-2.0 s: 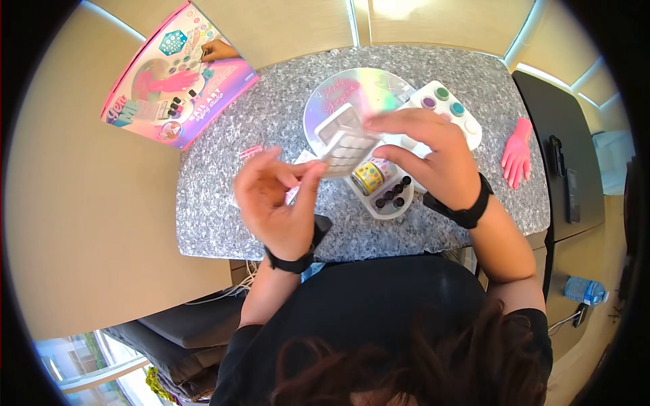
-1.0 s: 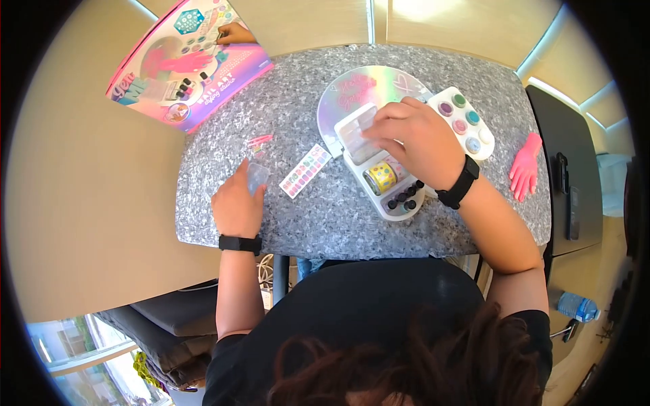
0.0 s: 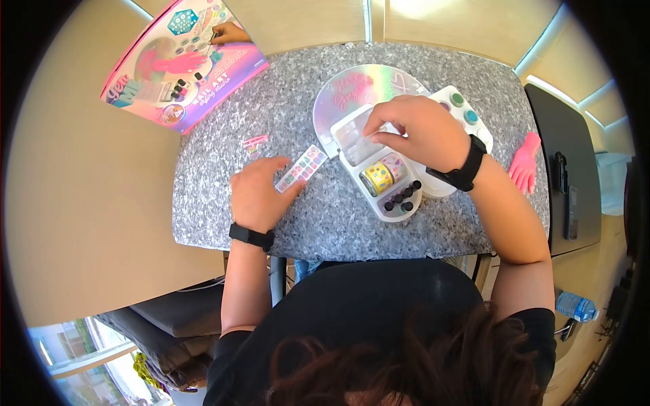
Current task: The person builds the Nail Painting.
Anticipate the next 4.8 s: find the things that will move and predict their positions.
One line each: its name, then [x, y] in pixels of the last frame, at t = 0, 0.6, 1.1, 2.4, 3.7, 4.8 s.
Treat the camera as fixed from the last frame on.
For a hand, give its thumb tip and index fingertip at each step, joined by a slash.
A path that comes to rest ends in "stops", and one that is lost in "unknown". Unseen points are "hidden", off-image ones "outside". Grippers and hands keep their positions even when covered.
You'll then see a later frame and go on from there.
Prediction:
colorful nail sticker sheet: [302, 168] [298, 168] [344, 167] [370, 146] stops
small pink nail file: [255, 140] [255, 140] [255, 140] [263, 156] [405, 160] [387, 137]
left hand: [297, 181]/[284, 158] [296, 183]/[285, 166] [319, 177]/[310, 171] [264, 159]/[255, 156] [363, 177]/[347, 143] [339, 167]/[327, 143]
right hand: [376, 134]/[373, 127] [375, 148]/[357, 134] [370, 164]/[360, 149] [384, 180]/[378, 171] [398, 168]/[400, 152] [389, 136]/[392, 128]

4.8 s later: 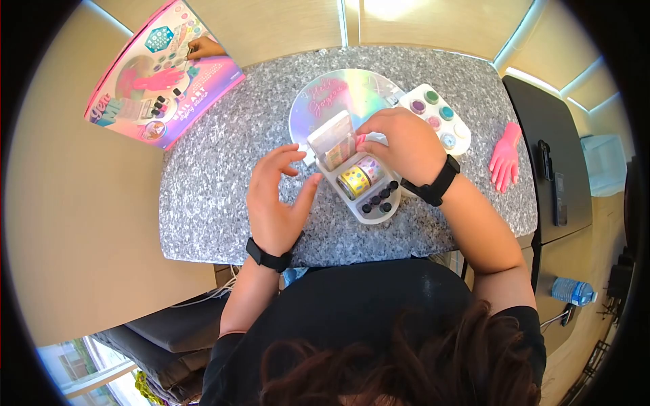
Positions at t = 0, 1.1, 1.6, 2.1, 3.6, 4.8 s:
small pink nail file: [360, 140] [379, 133] stops
pink practice hand: [505, 157] [505, 145] [428, 143] [411, 139] [363, 87] [363, 87]
round holographic backdrop: [341, 98] [341, 98] [341, 98] [341, 98] [363, 70] [389, 86]
left hand: [314, 174]/[301, 151] [308, 186]/[305, 159] [309, 189]/[308, 162] [317, 193]/[315, 164] [316, 105]/[316, 92] [329, 123]/[335, 116]
right hand: [363, 139]/[366, 131] [492, 161]/[505, 138] [427, 174]/[427, 131] [413, 172]/[415, 134] [410, 58]/[407, 57] [443, 84]/[444, 82]

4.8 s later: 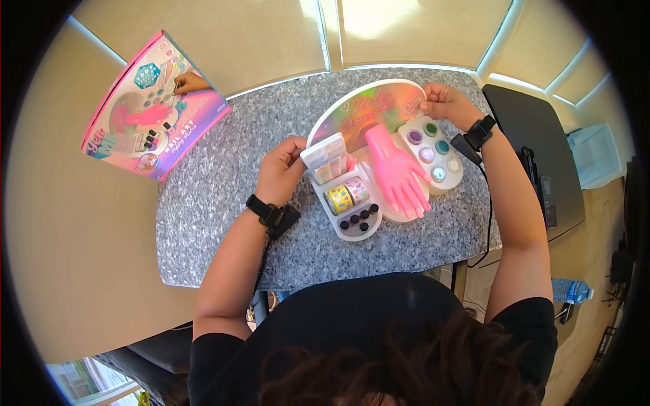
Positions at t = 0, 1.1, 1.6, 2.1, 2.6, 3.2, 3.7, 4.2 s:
white nail studio organizer base: [388, 181] [379, 174] [340, 131] stops
round holographic backdrop: [366, 112] [335, 67] stops
left hand: [309, 154]/[315, 147] [249, 183]/[293, 177] [227, 140]/[259, 125] [218, 152]/[252, 139] [215, 155]/[239, 159] [220, 153]/[244, 159] [221, 153]/[242, 159] [226, 152]/[252, 159]
right hand: [419, 104]/[420, 102] [455, 157]/[442, 147] [428, 114]/[409, 109] [445, 123]/[430, 115] [451, 123]/[439, 126] [452, 122]/[439, 126] [459, 121]/[446, 122] [522, 172]/[537, 167]

